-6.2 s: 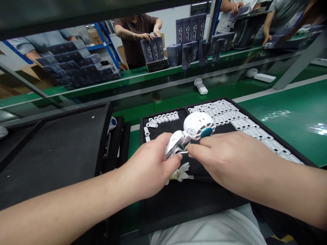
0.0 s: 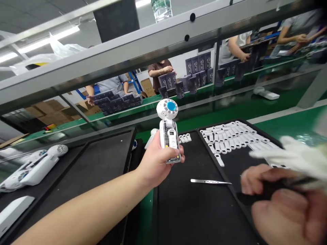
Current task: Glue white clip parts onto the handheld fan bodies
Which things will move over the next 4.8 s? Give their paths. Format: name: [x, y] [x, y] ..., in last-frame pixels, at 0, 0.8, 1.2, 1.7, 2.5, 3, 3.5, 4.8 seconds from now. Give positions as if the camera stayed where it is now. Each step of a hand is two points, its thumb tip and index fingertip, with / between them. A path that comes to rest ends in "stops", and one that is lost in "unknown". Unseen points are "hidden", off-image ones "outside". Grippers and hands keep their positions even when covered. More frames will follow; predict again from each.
white handheld fan: [169, 131] [171, 130] [171, 132] [186, 153] [202, 168] [202, 167] [200, 169] [157, 126]
cloth-wrapped mallet: [304, 167] [192, 167] [189, 204] [187, 208] stops
metal tweezers: [210, 182] [210, 182] [210, 182] [202, 166] [212, 183] [211, 184] [207, 185] [208, 191]
white plastic clip: [173, 139] [173, 139] [173, 142] [182, 167] hidden hidden hidden hidden
left hand: [182, 154]/[175, 133] [163, 133]/[175, 139] [183, 153]/[177, 135] [190, 154]/[187, 160] [207, 188]/[206, 179] [207, 189]/[206, 183] [204, 191]/[202, 187] [160, 131]/[157, 130]
right hand: [238, 172]/[232, 176] [209, 187]/[204, 192] [213, 205]/[212, 208] [209, 170]/[205, 171] [223, 188]/[236, 203] [222, 192]/[238, 209] [231, 199]/[228, 206] [210, 186]/[208, 196]

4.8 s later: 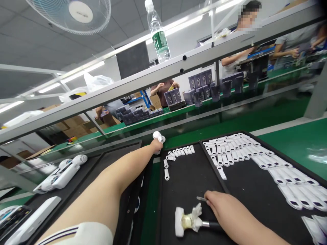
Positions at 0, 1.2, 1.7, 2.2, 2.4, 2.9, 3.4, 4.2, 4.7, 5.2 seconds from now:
white handheld fan: [158, 139] [169, 137] stops
white handheld fan: [71, 171] hidden [84, 158] [171, 143] [194, 152] [189, 153] [191, 155] [164, 145] [167, 145] [167, 150]
cloth-wrapped mallet: [190, 221] [190, 221] [190, 221] [190, 221] [190, 221] [190, 221] [190, 221] [216, 195] [236, 174] [205, 192]
metal tweezers: [202, 199] [208, 205] stops
white plastic clip: [222, 173] hidden hidden [197, 171] [197, 170] [193, 169] [190, 171] [171, 151] [173, 154] [171, 154]

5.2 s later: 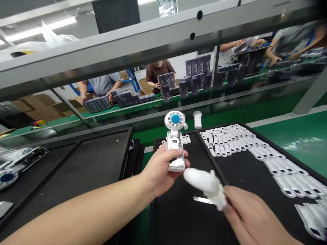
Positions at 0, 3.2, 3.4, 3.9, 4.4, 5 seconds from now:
white handheld fan: [175, 140] hidden [204, 120] stops
white handheld fan: hidden [169, 136] [197, 145] [192, 146] [195, 148] [191, 149]
cloth-wrapped mallet: [212, 189] [203, 198] stops
white plastic clip: hidden [217, 184] [209, 173] [197, 167] [202, 177] [215, 180]
left hand: [183, 147]/[180, 146] [181, 173]/[171, 142] [214, 188]/[195, 143] [206, 179]/[195, 149] [212, 182]/[197, 151] [196, 167]/[191, 156]
right hand: [220, 197]/[222, 211] [220, 176]/[215, 168] [208, 163]/[208, 159] [199, 169]/[199, 159] [201, 176]/[206, 166] [211, 176]/[214, 167]

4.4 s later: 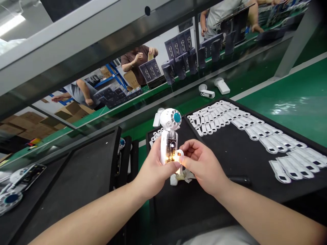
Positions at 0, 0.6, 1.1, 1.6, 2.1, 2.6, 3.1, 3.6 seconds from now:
white handheld fan: [170, 136] [167, 138] [171, 141] [171, 142] [173, 139] [159, 133] [146, 128] [144, 130]
cloth-wrapped mallet: [182, 176] [182, 176] [182, 176] [182, 176] [182, 176] [182, 176] [204, 140] [178, 159]
white plastic clip: [179, 161] [188, 160] [183, 163] [183, 164] [180, 159] [164, 142] [152, 137] [148, 139]
left hand: [185, 164]/[174, 138] [173, 153]/[169, 144] [176, 158]/[174, 147] [175, 157]/[173, 148] [185, 167]/[171, 137] [170, 152]/[164, 135] [160, 149]/[153, 132] [143, 142]/[150, 134]
right hand: [177, 160]/[182, 150] [183, 158]/[188, 149] [179, 162]/[187, 151] [180, 163]/[188, 153] [177, 156]/[184, 149] [201, 185]/[196, 169] [201, 162]/[199, 165] [196, 179]/[196, 184]

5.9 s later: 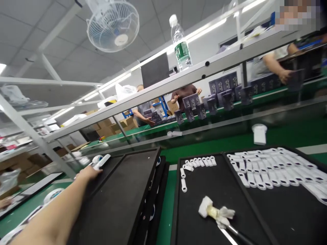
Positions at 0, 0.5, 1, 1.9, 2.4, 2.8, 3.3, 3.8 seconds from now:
white handheld fan: [101, 163] [128, 155] [155, 146] [182, 159] [169, 152] [158, 143] [154, 144] [157, 145]
cloth-wrapped mallet: [215, 212] [215, 212] [215, 212] [215, 212] [295, 172] [196, 158] hidden hidden
white plastic clip: hidden hidden hidden [184, 169] [170, 159] [159, 150] [155, 150] [158, 152]
left hand: [104, 162]/[99, 166] [129, 143]/[119, 138] [163, 151]/[158, 148] [187, 184]/[184, 156] [173, 173]/[173, 152] [164, 156]/[163, 145] [151, 141]/[159, 143] [154, 143]/[161, 146]

